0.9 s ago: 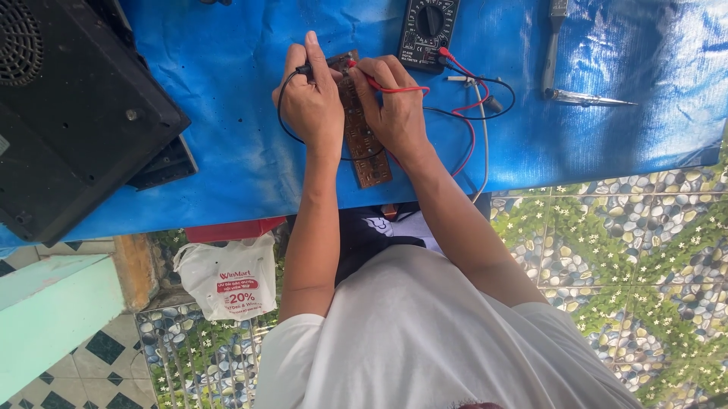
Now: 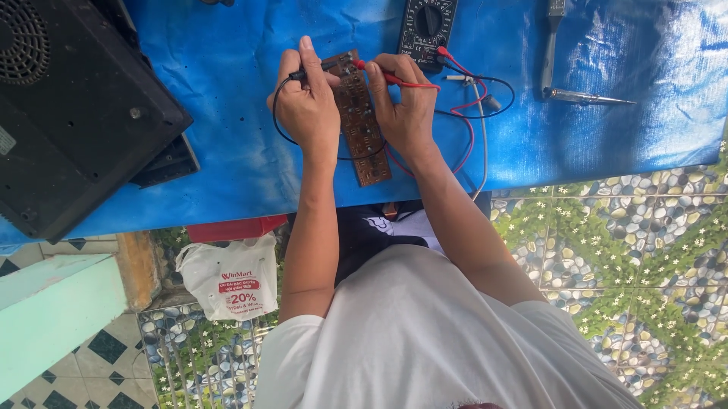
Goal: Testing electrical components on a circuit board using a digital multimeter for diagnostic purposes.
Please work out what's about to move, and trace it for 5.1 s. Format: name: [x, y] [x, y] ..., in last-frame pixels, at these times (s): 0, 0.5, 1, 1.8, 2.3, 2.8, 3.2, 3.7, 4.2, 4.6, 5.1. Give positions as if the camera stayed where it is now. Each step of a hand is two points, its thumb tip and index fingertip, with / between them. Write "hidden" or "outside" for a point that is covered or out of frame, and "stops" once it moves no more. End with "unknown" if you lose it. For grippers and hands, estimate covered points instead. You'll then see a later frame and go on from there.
black multimeter probe: [307, 73] [299, 105] [304, 127] [326, 193] [324, 201] [338, 207] [338, 207] [338, 201] [341, 200] [343, 200] [334, 190]
red multimeter probe: [381, 75] [389, 90] [393, 118] [426, 186] [416, 188] [416, 192] [412, 191] [409, 188] [409, 188] [412, 187] [413, 177]
left hand: [311, 51]/[322, 68] [297, 86]/[315, 101] [303, 110]/[317, 120] [326, 175]/[345, 183] [323, 183]/[342, 188] [341, 187]/[356, 195] [339, 188]/[355, 195] [342, 181]/[358, 189] [344, 179]/[360, 188] [346, 179]/[360, 187] [335, 172]/[351, 178]
right hand: [370, 68]/[371, 67] [383, 83]/[381, 85] [385, 111]/[384, 114] [440, 180]/[429, 179] [417, 183]/[413, 181] [415, 187]/[412, 186] [407, 186]/[407, 186] [406, 181]/[405, 182] [407, 182]/[406, 182] [408, 179]/[406, 179] [413, 172]/[410, 169]

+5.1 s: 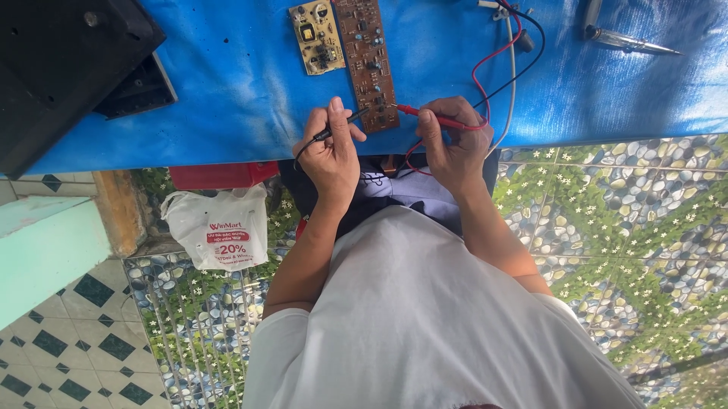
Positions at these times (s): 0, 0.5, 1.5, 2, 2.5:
black multimeter probe: [334, 127] [357, 140] [649, 2] outside outside
red multimeter probe: [428, 116] [413, 109] [641, 7] outside outside
left hand: [337, 105]/[354, 115] [371, 113]/[390, 124] [370, 143]/[388, 151] [369, 148]/[382, 159] [368, 156]/[377, 171]
right hand: [428, 111]/[424, 107] [413, 122]/[406, 108] [656, 41]/[648, 21] outside outside

